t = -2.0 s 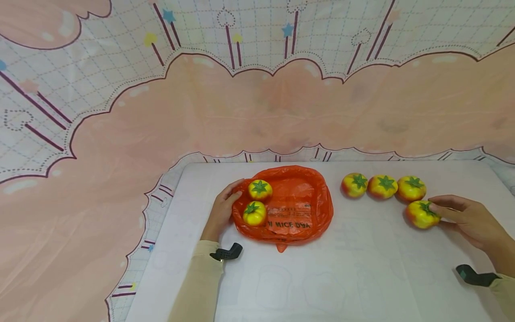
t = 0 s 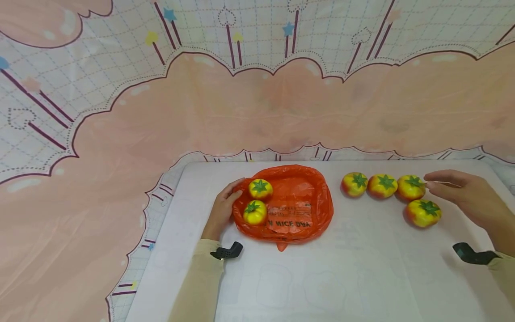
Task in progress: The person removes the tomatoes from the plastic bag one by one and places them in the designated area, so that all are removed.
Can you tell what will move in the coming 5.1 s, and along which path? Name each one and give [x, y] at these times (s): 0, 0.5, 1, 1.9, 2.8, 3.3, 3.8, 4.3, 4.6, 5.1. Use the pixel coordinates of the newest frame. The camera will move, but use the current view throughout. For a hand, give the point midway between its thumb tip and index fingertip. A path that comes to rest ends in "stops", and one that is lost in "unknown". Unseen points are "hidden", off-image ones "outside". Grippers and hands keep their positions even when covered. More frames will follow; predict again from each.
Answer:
right hand: [419, 180] [391, 170] [365, 166] [331, 167] [300, 168] [283, 170] [270, 174] [262, 177] [260, 179] [256, 183]

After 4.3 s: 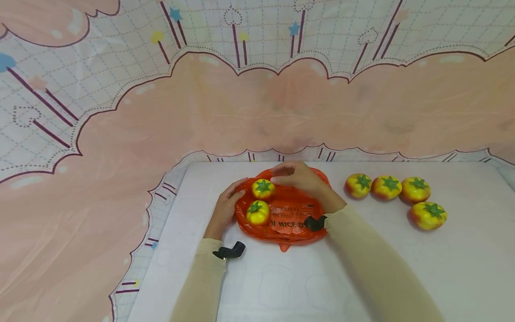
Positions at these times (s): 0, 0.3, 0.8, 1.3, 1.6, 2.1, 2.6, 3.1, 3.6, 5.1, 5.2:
yellow-red tomato: [263, 189] [263, 189] [263, 189] [264, 188] [264, 188] [269, 186] [289, 181] [321, 186] [358, 189] [382, 206] [381, 207]
right hand: [266, 177] [264, 179] [259, 183] [257, 186] [257, 188] [262, 186] [284, 181] [316, 184] [354, 188] [377, 208] [377, 209]

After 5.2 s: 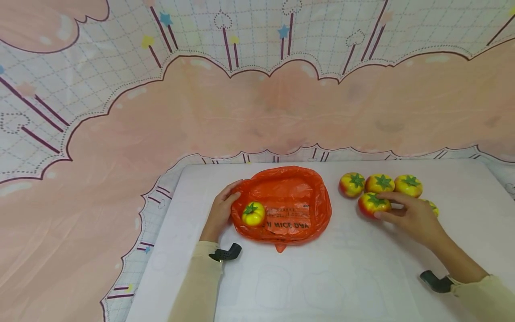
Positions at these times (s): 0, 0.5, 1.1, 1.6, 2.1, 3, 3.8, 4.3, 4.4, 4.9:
yellow tomato with green stem: [253, 214] [253, 214] [253, 214] [253, 214] [253, 214] [253, 214] [253, 214] [260, 206] [266, 203] [291, 192]
right hand: [370, 207] [369, 209] [373, 209] [373, 203] [337, 190] [263, 199] [246, 208] [256, 201] [261, 198] [288, 188]

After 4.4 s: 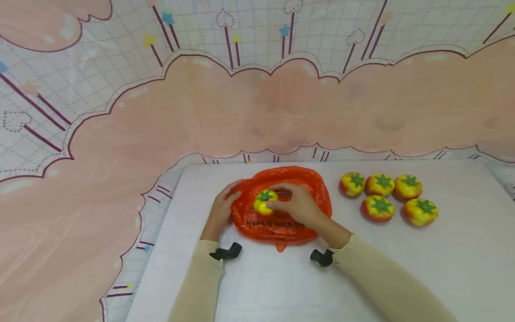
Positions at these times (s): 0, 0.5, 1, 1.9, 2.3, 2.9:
yellow tomato with green stem: [266, 202] [292, 191] [314, 187] [338, 195] [346, 197] [349, 198]
right hand: [262, 198] [289, 187] [313, 181] [338, 190] [347, 191] [350, 192]

